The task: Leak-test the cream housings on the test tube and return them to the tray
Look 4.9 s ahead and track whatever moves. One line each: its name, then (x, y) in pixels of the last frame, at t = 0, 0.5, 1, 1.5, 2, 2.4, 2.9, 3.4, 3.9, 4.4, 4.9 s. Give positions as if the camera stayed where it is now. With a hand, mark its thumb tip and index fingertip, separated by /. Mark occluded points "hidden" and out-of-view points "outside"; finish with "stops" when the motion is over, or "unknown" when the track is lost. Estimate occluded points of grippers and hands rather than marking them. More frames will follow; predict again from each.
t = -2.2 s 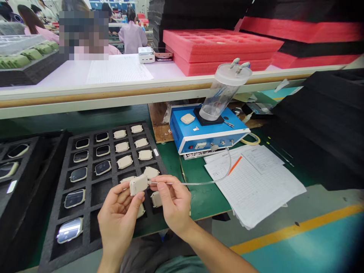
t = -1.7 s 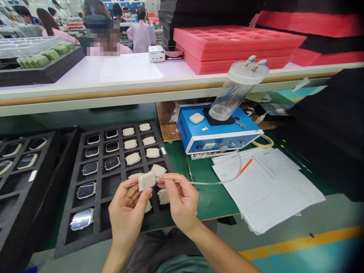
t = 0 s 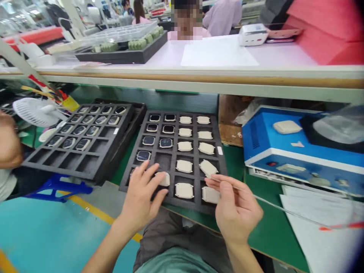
cream watch housing: (82, 144) (82, 144) (81, 138) (205, 167) stops
clear flexible air tube: (296, 215) (281, 213) (297, 219) (307, 216) (302, 213) (302, 212) (302, 211) (301, 211) (301, 211) (311, 212) (312, 212)
left hand: (161, 187)/(166, 174) (152, 188)/(160, 183) (94, 138)/(91, 138) (210, 171)/(198, 156) (210, 173)/(198, 163) stops
right hand: (224, 181)/(218, 179) (221, 183)/(217, 181) (226, 182)/(220, 180) (230, 180)/(221, 174) (230, 180)/(225, 173) (229, 179)/(224, 173) (229, 179)/(225, 173) (230, 180)/(224, 174) (230, 180)/(225, 174) (233, 178)/(225, 171) (233, 178)/(223, 171)

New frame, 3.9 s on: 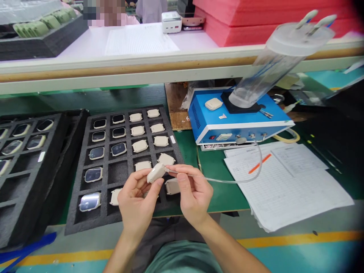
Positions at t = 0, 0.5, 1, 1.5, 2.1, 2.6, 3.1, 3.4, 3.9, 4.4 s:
clear flexible air tube: (230, 182) (235, 179) (236, 179) (234, 182) (233, 183) (237, 180) stops

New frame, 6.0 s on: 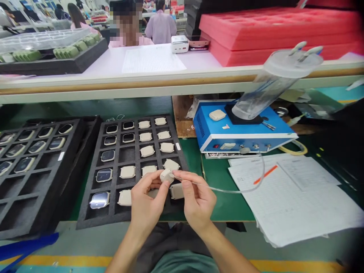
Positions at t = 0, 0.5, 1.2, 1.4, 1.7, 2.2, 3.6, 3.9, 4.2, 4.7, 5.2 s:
cream watch housing: (167, 176) (167, 178) (168, 177) (168, 177) (167, 176) (167, 176) (166, 175) (167, 175) (167, 175) (167, 174) (126, 155)
clear flexible air tube: (236, 192) (233, 189) (234, 189) (235, 189) (239, 187) (240, 187) (241, 185) (242, 184) (242, 184) (242, 184) (235, 189)
left hand: (169, 180)/(168, 172) (169, 182)/(169, 174) (169, 182)/(170, 173) (169, 182)/(170, 173) (170, 181)/(170, 172) (169, 181)/(169, 172) (169, 181)/(168, 172) (170, 181)/(167, 171) (170, 181)/(168, 170) (170, 180)/(168, 171) (126, 156)/(132, 154)

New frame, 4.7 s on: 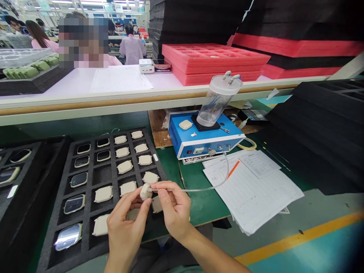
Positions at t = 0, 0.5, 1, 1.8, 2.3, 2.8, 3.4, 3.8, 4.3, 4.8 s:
cream watch housing: (146, 192) (102, 178) (104, 175) stops
cream watch housing: (104, 155) (104, 155) (101, 162) (139, 191) (141, 190) stops
clear flexible air tube: (209, 189) (204, 195) (202, 195) (204, 195) (205, 196) (205, 195) (205, 194) (206, 193) (208, 192) (208, 192)
left hand: (148, 198)/(146, 188) (101, 179)/(108, 175) (110, 156)/(107, 153) (138, 192)/(134, 186) (143, 193)/(134, 191) (143, 194)/(135, 192) (144, 196)/(137, 192) stops

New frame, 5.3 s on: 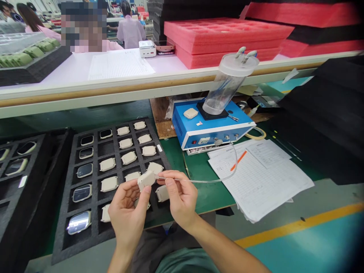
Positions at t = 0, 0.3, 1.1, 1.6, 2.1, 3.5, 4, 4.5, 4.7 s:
cream watch housing: (146, 180) (146, 181) (141, 181) (104, 155) (107, 150) stops
cream watch housing: (106, 133) (106, 133) (106, 133) (106, 133) (104, 134) (152, 183) stops
clear flexible air tube: (215, 181) (214, 182) (214, 184) (214, 186) (214, 183) (209, 185) stops
left hand: (151, 186)/(141, 182) (151, 186)/(142, 182) (141, 185)/(129, 173) (104, 150)/(105, 146) (111, 134)/(110, 130) (151, 187)/(149, 180) stops

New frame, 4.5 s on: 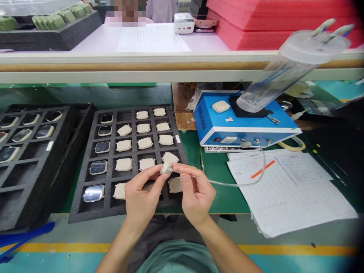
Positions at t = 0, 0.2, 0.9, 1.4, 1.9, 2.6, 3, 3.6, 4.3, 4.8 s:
clear flexible air tube: (235, 185) (235, 185) (235, 185) (236, 184) (242, 181) stops

